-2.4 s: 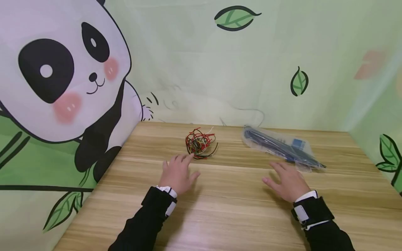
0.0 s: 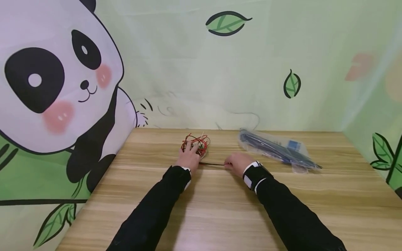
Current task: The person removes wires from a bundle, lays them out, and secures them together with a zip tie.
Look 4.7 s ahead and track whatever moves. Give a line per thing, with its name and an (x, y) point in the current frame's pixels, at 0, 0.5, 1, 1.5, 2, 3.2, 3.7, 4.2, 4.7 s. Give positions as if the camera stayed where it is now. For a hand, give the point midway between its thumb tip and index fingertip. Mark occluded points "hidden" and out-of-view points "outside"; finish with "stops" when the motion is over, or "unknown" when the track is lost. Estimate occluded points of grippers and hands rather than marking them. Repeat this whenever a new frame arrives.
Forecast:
tangled bundle of colored wires: (196, 145) (195, 145) (193, 145) (192, 144) (192, 145) (196, 147) (195, 148) (188, 148) (187, 146)
black wire: (213, 165) (214, 164) (214, 167) (214, 171) (207, 170) (208, 176) (221, 169) (239, 177) (266, 179)
left hand: (195, 158) (193, 158) (193, 158) (194, 157) (193, 157) (204, 162) (199, 161) (195, 158) (196, 159)
right hand: (221, 164) (239, 166) (253, 174) (230, 172) (210, 167) (217, 176) (230, 169) (262, 182) (287, 180)

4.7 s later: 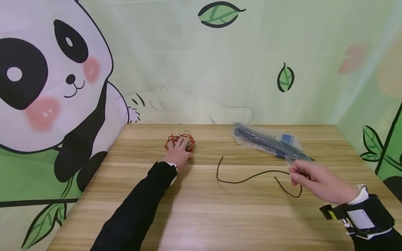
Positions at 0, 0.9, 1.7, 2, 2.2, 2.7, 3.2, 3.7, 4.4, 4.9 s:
black wire: (261, 174) (236, 207) (229, 202) (229, 197) (229, 193) (229, 186) (229, 191) (230, 200) (224, 214) (221, 217)
left hand: (191, 155) (212, 198) (186, 192) (176, 188) (171, 187) (160, 179) (164, 182) (171, 180) (179, 198) (182, 157)
right hand: (280, 174) (251, 206) (263, 203) (274, 198) (280, 193) (290, 185) (286, 187) (280, 188) (265, 187) (203, 159)

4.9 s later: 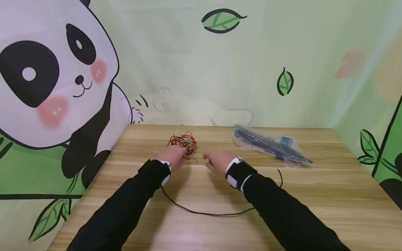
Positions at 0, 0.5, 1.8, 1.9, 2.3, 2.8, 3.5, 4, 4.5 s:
tangled bundle of colored wires: (183, 144) (182, 143) (188, 144) (188, 144) (185, 144) (195, 141) (191, 141) stops
thin green wire: hidden hidden (200, 167) (201, 168) (210, 157) (224, 161) (272, 155) (279, 164) (236, 176)
left hand: (183, 156) (187, 157) (198, 155) (199, 157) (195, 157) (196, 155) (194, 154) (205, 155) (233, 159)
right hand: (204, 159) (194, 155) (201, 163) (202, 160) (218, 156) (247, 164) (320, 153) (318, 149) (249, 166)

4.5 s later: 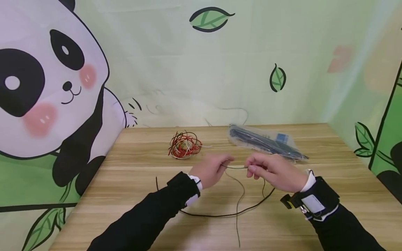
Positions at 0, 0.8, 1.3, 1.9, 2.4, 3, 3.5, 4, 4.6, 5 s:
thin green wire: (230, 176) (223, 170) (222, 190) (222, 184) (222, 183) (222, 188) (219, 176) (217, 173) stops
left hand: (227, 158) (160, 163) (155, 187) (158, 189) (162, 189) (157, 192) (157, 185) (168, 163) (187, 151) (192, 152)
right hand: (242, 165) (279, 174) (283, 187) (277, 188) (272, 189) (283, 194) (272, 180) (240, 162) (198, 149) (202, 152)

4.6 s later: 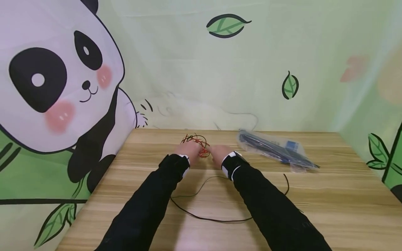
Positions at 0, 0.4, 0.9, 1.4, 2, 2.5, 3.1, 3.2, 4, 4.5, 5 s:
thin brown wire: hidden hidden hidden (207, 162) (222, 161) (234, 165) (252, 164) (255, 164) (273, 166) (249, 169) (237, 174)
left hand: (197, 154) (202, 155) (202, 159) (197, 159) (196, 160) (195, 160) (196, 162) (196, 162) (191, 160) (162, 162) (145, 166)
right hand: (208, 152) (210, 155) (205, 159) (213, 161) (241, 161) (271, 167) (336, 166) (343, 164) (368, 160) (335, 168) (325, 173)

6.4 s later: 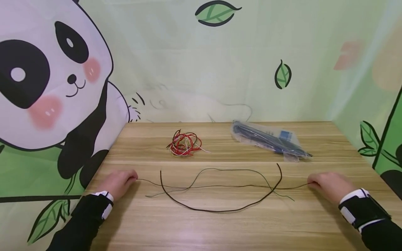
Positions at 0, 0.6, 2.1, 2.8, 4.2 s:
tangled bundle of colored wires: (185, 144) (185, 144) (189, 142) (194, 146) (195, 145)
thin brown wire: (223, 185) (224, 172) stops
red wire: hidden hidden hidden (194, 140) (200, 151)
left hand: (139, 176) (150, 175) (184, 141) (186, 142) (139, 151)
right hand: (298, 181) (290, 181) (190, 143) (201, 140) (257, 154)

